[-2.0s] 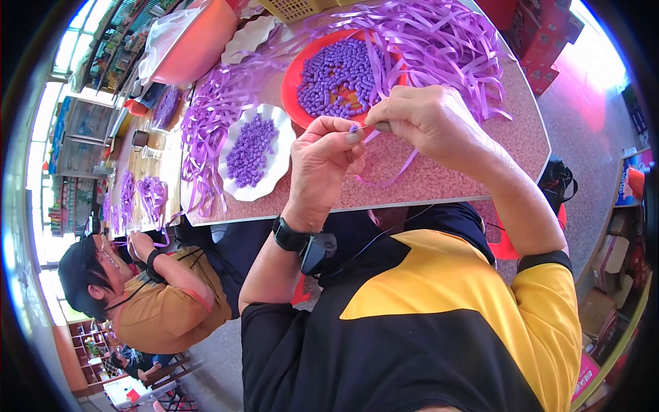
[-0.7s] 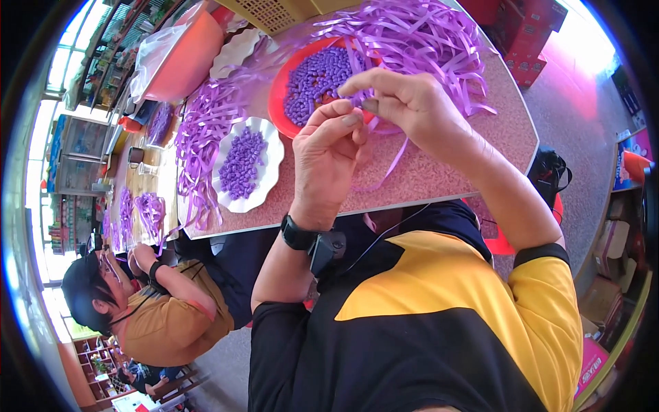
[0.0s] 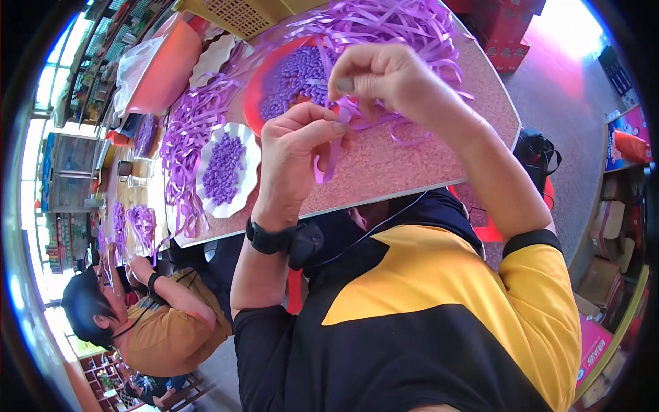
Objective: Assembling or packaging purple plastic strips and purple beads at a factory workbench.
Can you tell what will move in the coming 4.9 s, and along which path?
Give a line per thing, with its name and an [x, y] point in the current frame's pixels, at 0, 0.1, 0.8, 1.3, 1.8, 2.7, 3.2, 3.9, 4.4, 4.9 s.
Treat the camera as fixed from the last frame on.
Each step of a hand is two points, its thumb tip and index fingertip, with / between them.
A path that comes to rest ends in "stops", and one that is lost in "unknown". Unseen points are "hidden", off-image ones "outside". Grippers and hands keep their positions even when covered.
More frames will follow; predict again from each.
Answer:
thin metal needle: [319, 82] [315, 106] hidden hidden hidden [279, 123] [275, 151] [281, 153] [289, 154] [299, 151]
purple ribbon strip: [334, 154] [337, 151] [351, 99] [363, 86] [311, 44] [300, 160] [306, 173] [321, 174] [316, 174] [319, 165]
left hand: [338, 122]/[341, 122] [332, 123]/[339, 122] [321, 148]/[333, 145] [269, 118]/[283, 118] [283, 121]/[298, 120] [243, 169]/[255, 158] [259, 171]/[266, 162] [267, 166]/[275, 157] [271, 170]/[279, 167] [282, 166]/[282, 168]
right hand: [340, 80]/[336, 86] [334, 101]/[334, 108] [373, 26]/[365, 32] outside outside [308, 103]/[292, 103] [303, 138]/[281, 138] [307, 140]/[289, 137] [314, 134]/[297, 135] [325, 125]/[315, 124]

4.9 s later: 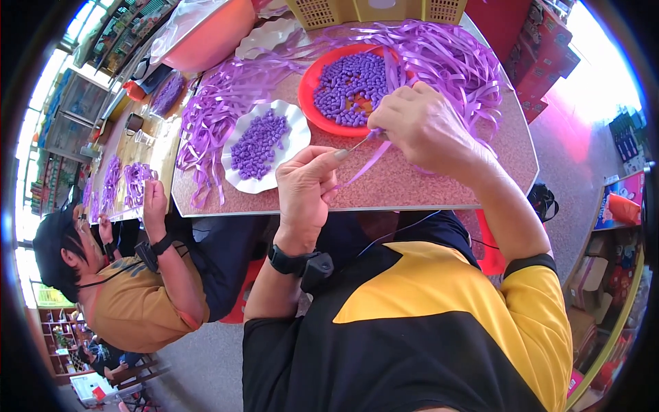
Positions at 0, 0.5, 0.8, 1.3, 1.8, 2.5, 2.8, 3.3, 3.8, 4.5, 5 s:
thin metal needle: [359, 144] [359, 150] [367, 146] [379, 138] hidden hidden hidden [414, 119] [414, 120] [393, 136] [387, 129]
purple ribbon strip: [371, 163] [372, 171] [369, 149] [397, 147] [395, 162] [414, 160] [414, 161] [396, 168] [435, 171] [396, 184] [399, 182]
small purple bead: [375, 133] [358, 152] hidden hidden hidden [403, 149] [409, 159] [418, 176] [415, 186] hidden hidden
left hand: [339, 153]/[336, 156] [344, 158]/[345, 159] [344, 161]/[338, 148] [383, 146]/[379, 135] [403, 147]/[396, 133] [408, 156]/[398, 149] [411, 160]/[406, 142] [388, 136]/[390, 136] [414, 192]/[414, 177] [371, 126]/[376, 124] [371, 124]/[377, 120]
right hand: [390, 128]/[382, 124] [390, 144]/[380, 140] [401, 133]/[386, 128] [407, 136]/[399, 130] [425, 135]/[418, 127] [434, 145]/[421, 139] [435, 144]/[424, 139] [433, 125]/[425, 119] [431, 123]/[423, 118] [417, 146]/[407, 136] [409, 138]/[401, 127]

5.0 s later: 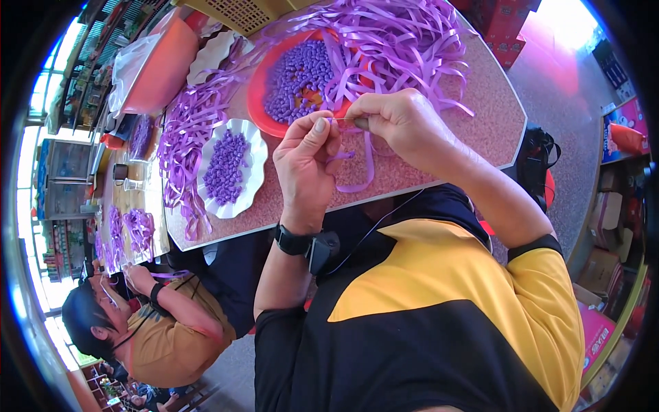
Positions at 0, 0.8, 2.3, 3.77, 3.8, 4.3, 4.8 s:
thin metal needle: [340, 118] [341, 112] [350, 131] [347, 124] [345, 125] [348, 123] [359, 130]
purple ribbon strip: [369, 170] [365, 164] [369, 170] [373, 181] [373, 183] [373, 171] [371, 166]
left hand: [319, 120]/[325, 113] [271, 115]/[298, 111] [328, 142]/[335, 141] [347, 139]/[356, 136] [349, 134]/[359, 131] [352, 134]/[357, 131] [340, 136]/[347, 133]
right hand: [366, 121]/[355, 112] [359, 114]/[351, 109] [379, 130]/[367, 122] [375, 127]/[367, 113] [375, 127]/[367, 114] [379, 123]/[369, 115] [399, 122]/[379, 115]

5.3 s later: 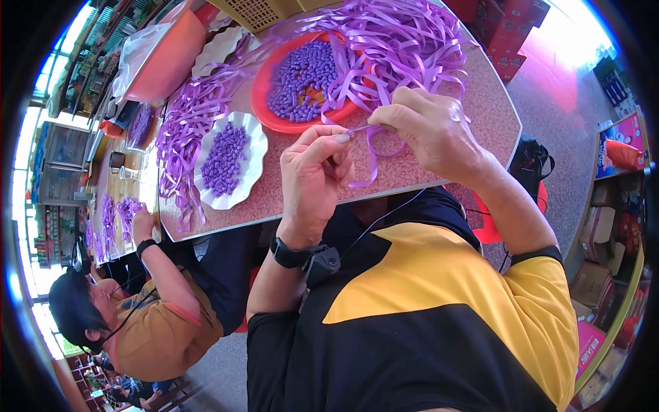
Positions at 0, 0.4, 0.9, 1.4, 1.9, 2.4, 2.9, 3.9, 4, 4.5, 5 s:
thin metal needle: [359, 129] [362, 131] [358, 138] [352, 141] [357, 139] hidden hidden hidden hidden [333, 17] [337, 51]
purple ribbon strip: [372, 165] [375, 167] [369, 164] [369, 167] [369, 167] [373, 173] [362, 150] [127, 111] [125, 122] hidden hidden
left hand: [341, 136]/[344, 135] [339, 138]/[344, 141] [341, 139]/[344, 142] [338, 139]/[342, 144] [341, 140]/[345, 144] [387, 135]/[385, 121] [358, 127]/[360, 128] [79, 93]/[75, 87] [95, 85]/[85, 78] [306, 89]/[309, 86] [310, 63]/[316, 63]
right hand: [396, 125]/[380, 117] [396, 127]/[381, 119] [400, 130]/[388, 116] [383, 137]/[369, 125] [395, 137]/[376, 128] [408, 128]/[388, 119] [436, 98]/[423, 92] [470, 53]/[457, 52] [457, 49]/[446, 49] [355, 26]/[349, 30] [364, 56]/[351, 51]

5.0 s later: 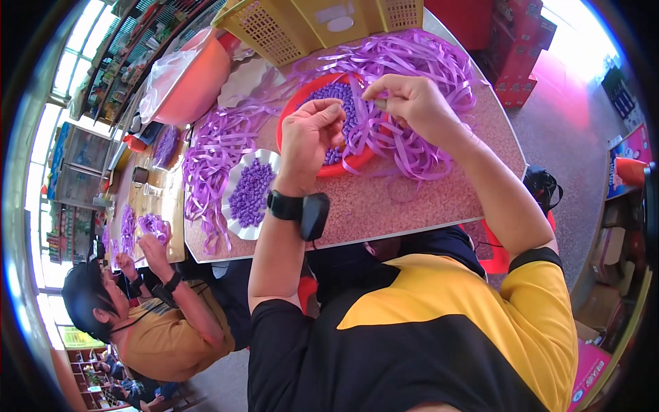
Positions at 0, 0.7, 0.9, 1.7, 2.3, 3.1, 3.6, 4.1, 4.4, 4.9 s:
thin metal needle: [356, 98] [356, 109] [359, 113] [355, 128] [350, 140] [332, 148] [335, 134] [348, 111] [358, 94] hidden
small purple bead: hidden hidden hidden hidden hidden [288, 156] [326, 133] hidden hidden hidden
left hand: [332, 108]/[337, 107] [339, 109]/[347, 107] [345, 113]/[350, 111] [266, 180]/[263, 174] [268, 180]/[267, 171] [276, 160]/[283, 156] [316, 138]/[324, 129] [347, 154]/[350, 144] [383, 184]/[379, 176] [346, 152]/[349, 151]
right hand: [381, 103]/[369, 98] [386, 113]/[370, 106] [385, 116]/[369, 110] [371, 130]/[362, 128] [366, 137]/[360, 136] [358, 149]/[343, 146] [367, 139]/[349, 132] [369, 120]/[350, 112] [381, 100]/[370, 100] [366, 140]/[367, 148]

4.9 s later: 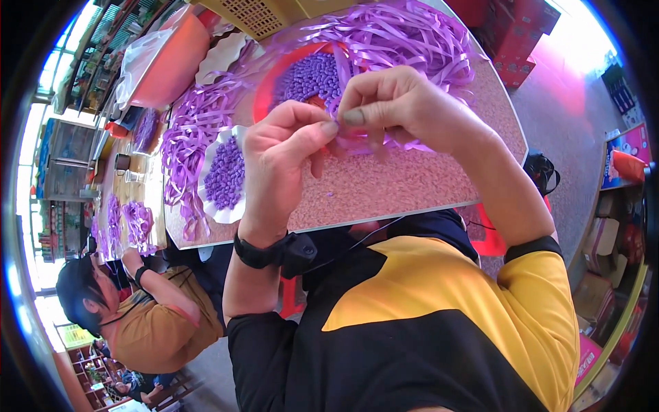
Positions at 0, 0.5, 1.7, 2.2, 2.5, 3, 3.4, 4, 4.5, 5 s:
purple ribbon strip: [350, 142] [368, 95] [306, 77] [354, 83] [339, 99] [283, 123] [294, 55] outside outside [437, 91]
left hand: [325, 126]/[329, 124] [332, 118]/[338, 114] [270, 106]/[281, 98] [250, 150]/[256, 135] [234, 174]/[239, 157] [243, 137]/[255, 121] [289, 134]/[295, 119] [344, 103]/[344, 93] [238, 36]/[265, 9] outside
right hand: [348, 112]/[349, 122] [365, 68]/[361, 75] [343, 112]/[342, 117] outside outside [317, 77]/[315, 91] unknown

